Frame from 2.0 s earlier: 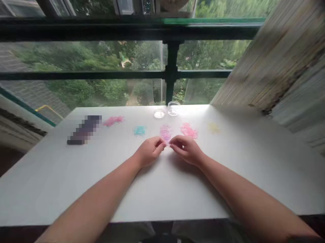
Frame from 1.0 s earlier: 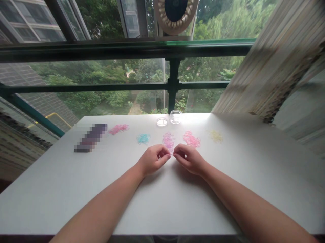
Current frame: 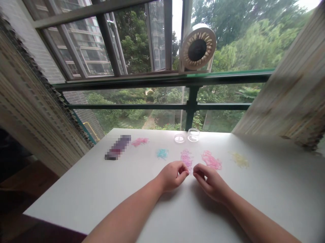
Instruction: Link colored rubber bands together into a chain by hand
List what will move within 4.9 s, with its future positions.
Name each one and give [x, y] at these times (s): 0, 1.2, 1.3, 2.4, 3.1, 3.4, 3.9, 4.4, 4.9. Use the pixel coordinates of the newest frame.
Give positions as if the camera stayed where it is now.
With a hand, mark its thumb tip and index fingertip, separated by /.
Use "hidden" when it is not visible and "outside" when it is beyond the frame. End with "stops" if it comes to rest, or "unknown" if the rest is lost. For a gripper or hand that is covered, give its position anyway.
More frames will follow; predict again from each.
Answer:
rubber band chain: [191, 173] [196, 168] [196, 168] [196, 168] [194, 172] stops
left hand: [188, 174]/[188, 175] [183, 162]/[185, 161] [184, 162]/[185, 161] [177, 161]/[186, 154] [130, 145]/[131, 140] [115, 145]/[118, 141] [124, 146]/[126, 144] [127, 149]/[130, 146] [129, 147]/[130, 147]
right hand: [195, 175]/[196, 178] [199, 172]/[198, 172] [199, 172]/[197, 172] [199, 172]/[197, 170] [197, 174]/[196, 176] stops

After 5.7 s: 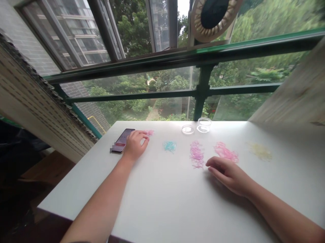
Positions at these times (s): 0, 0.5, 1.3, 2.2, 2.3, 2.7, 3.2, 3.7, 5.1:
rubber band chain: [206, 167] [209, 161] [208, 167] stops
purple rubber band: hidden [208, 160] [207, 166] [207, 167] [207, 167] [208, 167] [209, 167] hidden hidden
left hand: [148, 139]/[148, 140] [206, 161]/[206, 161] [205, 167]/[206, 168] [206, 167]/[207, 167] [206, 167]/[207, 167] [206, 168]/[207, 168] [208, 169]/[208, 169] [188, 155]/[188, 155] [168, 146]/[168, 144]

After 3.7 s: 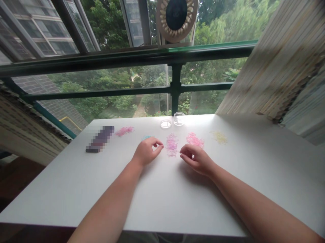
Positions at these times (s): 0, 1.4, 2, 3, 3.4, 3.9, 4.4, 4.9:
blue rubber band: hidden [147, 140] [148, 139] hidden hidden [120, 140] [123, 138] [177, 152]
left hand: [162, 146]/[163, 146] [146, 141]/[147, 139] [144, 141]/[148, 139] [121, 142]/[115, 137] [122, 141]/[118, 139] [119, 143]/[120, 141] [123, 141]/[123, 139] [178, 152]/[175, 150]

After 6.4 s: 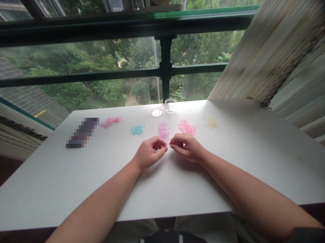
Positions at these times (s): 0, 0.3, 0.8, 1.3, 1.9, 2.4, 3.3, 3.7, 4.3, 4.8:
rubber band chain: [169, 146] [169, 146] [169, 146] [169, 147] [169, 147] [170, 148] [166, 148] [167, 148] [167, 149] [155, 139]
pink rubber band: hidden hidden hidden hidden hidden hidden [191, 129] [190, 127] [190, 125] [177, 149]
left hand: [167, 149]/[166, 147] [167, 149]/[167, 147] [167, 147]/[166, 148] [167, 147]/[166, 149] [167, 148]/[166, 149] [168, 150]/[167, 150] [166, 148]/[165, 149] [166, 149]/[165, 149] [166, 149]/[165, 150] [154, 140]/[155, 141]
right hand: [173, 147]/[172, 148] [173, 147]/[172, 149] [173, 148]/[172, 147] [174, 149]/[173, 148] [174, 149]/[174, 149] [174, 148]/[174, 149] [194, 129]/[192, 130] [194, 129]/[190, 130] [192, 124]/[189, 128] [180, 149]/[179, 153]

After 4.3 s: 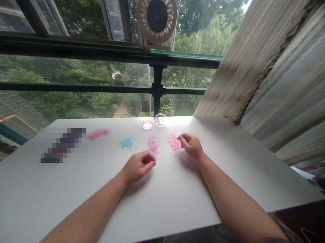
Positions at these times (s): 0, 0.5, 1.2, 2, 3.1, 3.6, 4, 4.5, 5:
rubber band chain: [155, 162] [144, 152] hidden hidden [161, 153] [160, 154] [160, 156] [161, 157] [161, 159]
pink rubber band: [178, 138] [165, 162] [166, 159] [164, 158] [161, 152] [161, 154] [161, 155] [161, 156] [161, 158]
left hand: [154, 162]/[154, 163] [143, 153]/[144, 154] [106, 145]/[98, 140] [119, 140]/[118, 137] [160, 156]/[158, 153] [158, 156]/[157, 152] [158, 156]/[157, 153] [161, 159]/[161, 156] [160, 161]/[159, 161]
right hand: [179, 138]/[177, 142] [168, 162]/[167, 166] [167, 158]/[166, 162] [165, 158]/[166, 162] [161, 155]/[161, 155] [162, 157]/[161, 156] [163, 158]/[162, 158] [164, 160]/[163, 160] [164, 161]/[164, 162]

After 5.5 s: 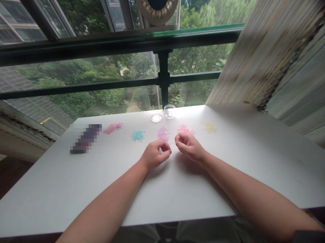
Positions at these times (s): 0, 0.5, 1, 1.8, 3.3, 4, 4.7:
pink rubber band: [175, 142] [173, 146] [172, 148] [172, 147] [172, 148] hidden hidden
left hand: [169, 152]/[170, 153] [170, 149]/[170, 149] [170, 148]/[169, 151] [170, 148]/[170, 149] [168, 147]/[168, 148] [137, 134]/[138, 134] [136, 135]/[138, 134]
right hand: [175, 144]/[178, 145] [173, 148]/[176, 148] [172, 149]/[173, 148] stops

